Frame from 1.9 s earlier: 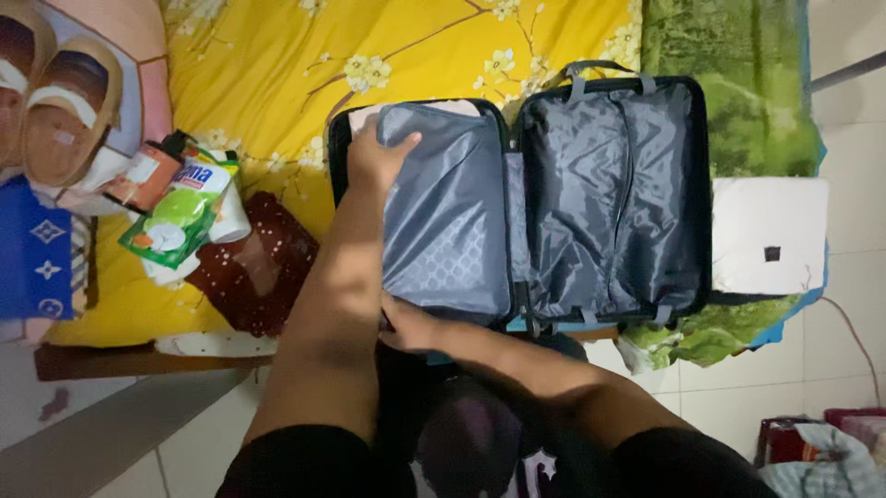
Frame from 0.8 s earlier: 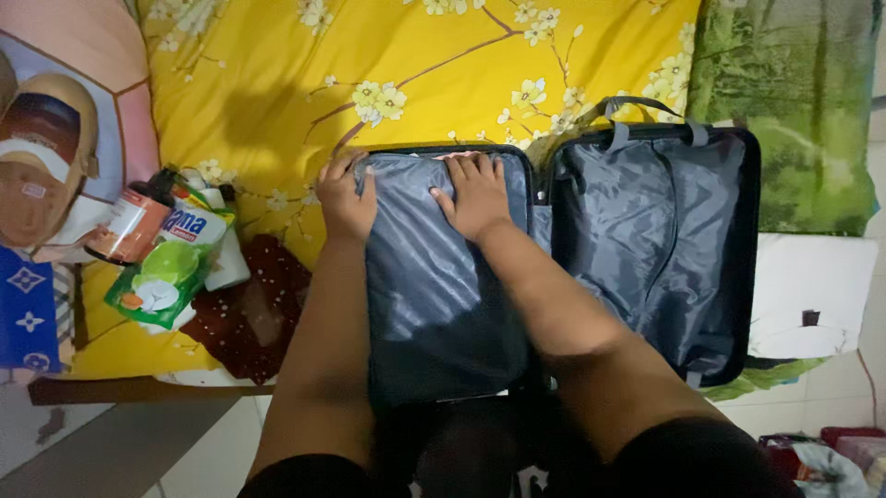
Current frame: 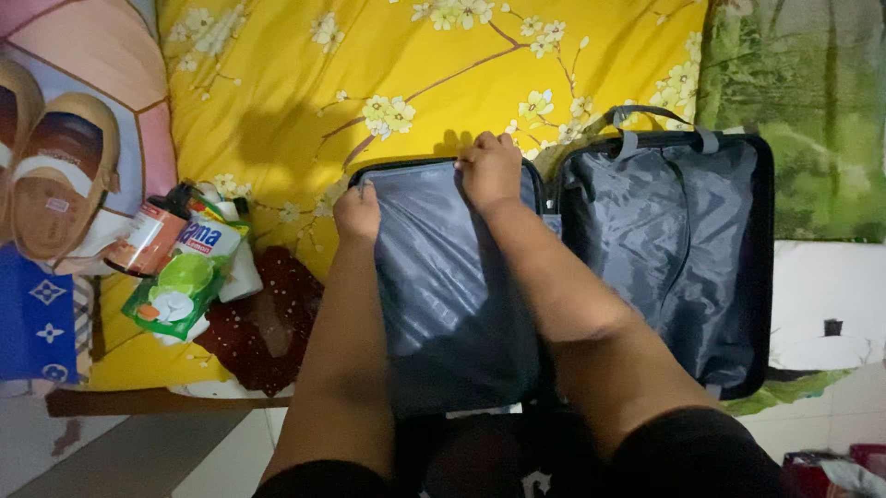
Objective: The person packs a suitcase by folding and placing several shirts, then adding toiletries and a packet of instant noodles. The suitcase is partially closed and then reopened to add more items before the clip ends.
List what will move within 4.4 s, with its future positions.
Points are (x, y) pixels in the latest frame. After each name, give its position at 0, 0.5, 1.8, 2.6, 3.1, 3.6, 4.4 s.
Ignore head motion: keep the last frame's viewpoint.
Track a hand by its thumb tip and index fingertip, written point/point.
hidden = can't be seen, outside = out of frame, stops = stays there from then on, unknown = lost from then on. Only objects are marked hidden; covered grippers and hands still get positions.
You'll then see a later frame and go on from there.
open suitcase with grey zippered divider flap: (451, 288) (452, 288) (458, 287) (445, 281) (456, 269) (469, 268) (467, 312)
left hand: (369, 180)/(368, 192) (442, 222)/(424, 184) (423, 227)/(412, 189) (419, 215)/(409, 181) (430, 203)/(420, 174) (442, 208)/(428, 178) (453, 394)/(454, 384)
right hand: (461, 166)/(464, 163) (454, 176)/(459, 156) (446, 255)/(459, 206) (439, 246)/(454, 202) (448, 233)/(467, 192) (456, 230)/(477, 190) (526, 374)/(530, 368)

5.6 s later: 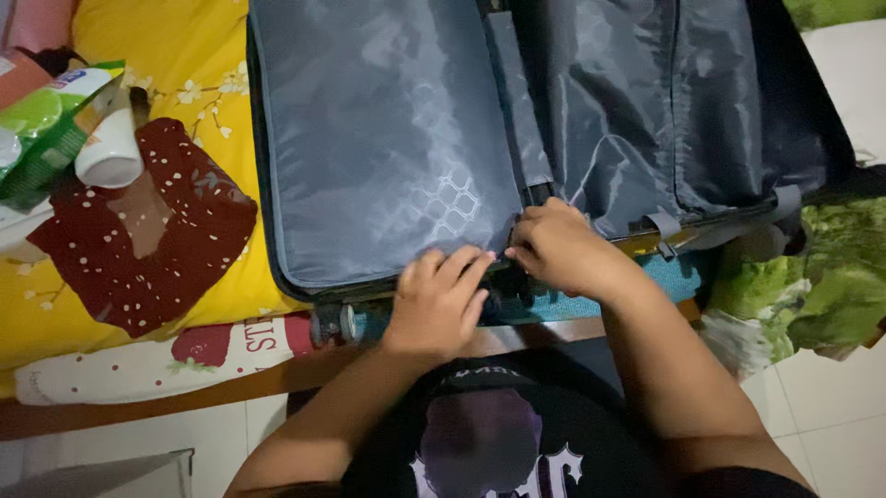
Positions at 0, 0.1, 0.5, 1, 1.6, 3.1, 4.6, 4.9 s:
open suitcase with grey zippered divider flap: (388, 125) (387, 124) (390, 128) (388, 116) (398, 104) (391, 113) (398, 104) (392, 104)
left hand: (485, 298)/(490, 257) (477, 286)/(488, 253) (483, 291)/(485, 265) (469, 270)/(477, 262) (438, 264)/(460, 244) (339, 273)/(340, 267) (275, 299)/(275, 290) (318, 296)/(312, 283)
right hand: (511, 255)/(519, 248) (510, 251)/(519, 244) (514, 254)/(517, 242) (510, 260)/(519, 255) (493, 257)/(506, 261) (373, 279)/(387, 280) (300, 269)/(303, 264) (312, 265)/(311, 256)

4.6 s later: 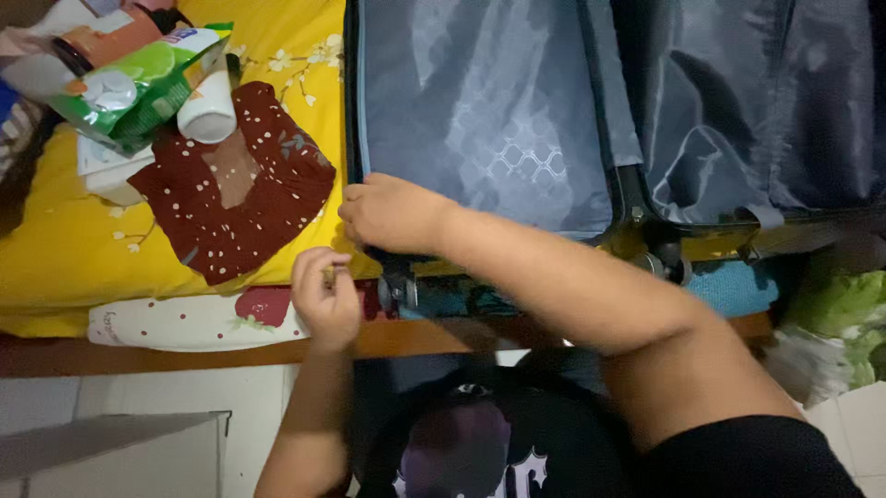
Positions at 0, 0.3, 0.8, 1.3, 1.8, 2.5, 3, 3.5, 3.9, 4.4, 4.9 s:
open suitcase with grey zippered divider flap: (482, 86) (477, 85) (473, 109) (476, 102) (482, 113) (479, 124) (481, 116) (484, 114) (489, 108) (489, 101) (484, 99)
left hand: (342, 265)/(343, 256) (382, 268)/(378, 254) (460, 173)/(421, 120) (461, 183)/(425, 139) (497, 277)/(464, 219) (476, 275)/(469, 230) (482, 273)/(470, 230) (478, 269)/(470, 225) (488, 272)/(480, 226) (490, 281)/(481, 241) (453, 274)/(441, 250)
right hand: (367, 240)/(370, 235) (377, 237)/(377, 229) (414, 102)/(423, 34) (413, 118)/(421, 50) (422, 116)/(431, 52) (392, 273)/(395, 249) (393, 258)/(389, 253) (404, 258)/(401, 254) (392, 245)/(389, 240) (388, 233)/(385, 230) (388, 240)/(386, 233)

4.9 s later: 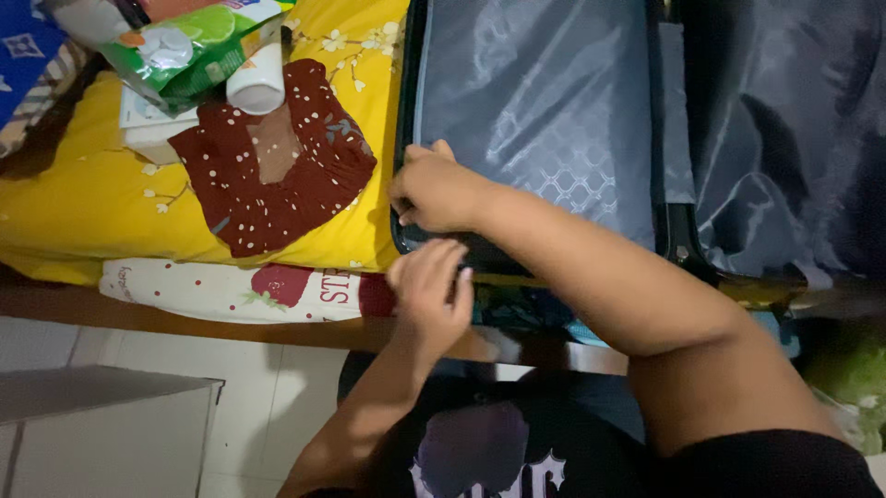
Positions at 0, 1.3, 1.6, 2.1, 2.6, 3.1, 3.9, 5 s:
left hand: (467, 272)/(461, 246) (426, 269)/(423, 258) (420, 267)/(428, 246) (424, 261)/(439, 248) (436, 272)/(446, 262) (474, 205)/(466, 163) (523, 135)/(492, 93) (531, 164)/(486, 91)
right hand: (408, 224)/(407, 216) (401, 223)/(402, 220) (397, 220)/(395, 215) (401, 174)/(397, 167) (411, 127)/(411, 121) (381, 102)/(385, 99) (462, 82)/(461, 4) (414, 158)/(411, 149)

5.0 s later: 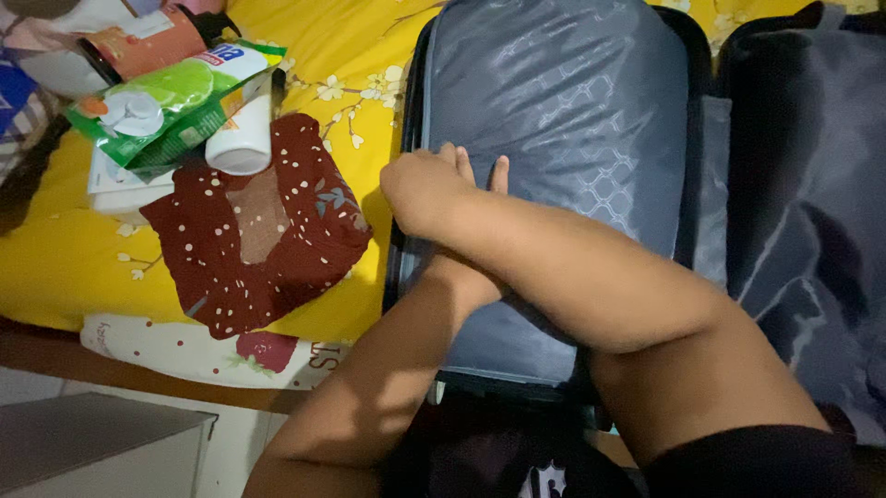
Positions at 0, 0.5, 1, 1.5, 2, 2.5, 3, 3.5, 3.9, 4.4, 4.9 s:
open suitcase with grey zippered divider flap: (554, 169) (556, 158) (549, 154) (557, 162) (561, 163) (565, 187) (566, 204) stops
left hand: (542, 232)/(497, 150) (536, 226)/(496, 154) (526, 229)/(506, 163) (538, 225)/(495, 149) (539, 219)/(498, 148) (552, 164)/(502, 126) (481, 17)/(468, 3) (462, 7)/(471, 11) (541, 124)/(528, 48) (536, 115)/(513, 48) (531, 114)/(503, 58)
right hand: (415, 211)/(412, 198) (410, 218)/(406, 205) (413, 148)/(409, 142) (424, 97)/(428, 89) (532, 303)/(529, 290) (630, 426)/(607, 385) (566, 145)/(560, 81) (561, 154)/(550, 96) (557, 155)/(549, 95) (555, 69)/(543, 14) (516, 61)/(528, 56)

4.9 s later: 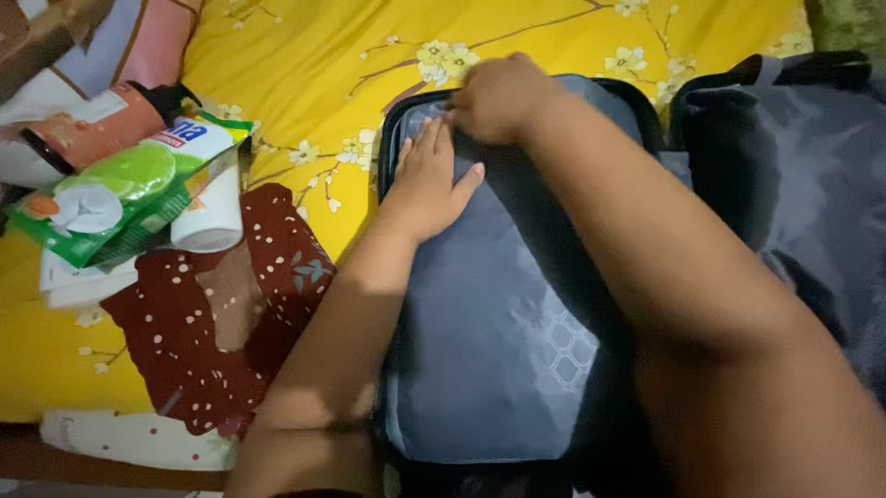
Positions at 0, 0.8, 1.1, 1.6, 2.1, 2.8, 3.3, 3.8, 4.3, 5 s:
left hand: (478, 168)/(446, 117) (367, 147)/(375, 145) (371, 170)/(383, 155) (361, 171)/(379, 152) (355, 164)/(390, 148) (379, 198)/(390, 145) (386, 202)/(384, 143) (381, 195)/(383, 145) (349, 146)/(394, 123) (504, 260)/(459, 191)
right hand: (458, 118)/(468, 111) (390, 147)/(380, 113) (403, 160)/(381, 140) (392, 192)/(391, 182) (393, 203)/(388, 194) (387, 103)/(380, 78) (379, 98)/(399, 57) (385, 90)/(389, 77) (462, 191)/(485, 106) (503, 160)/(522, 119)

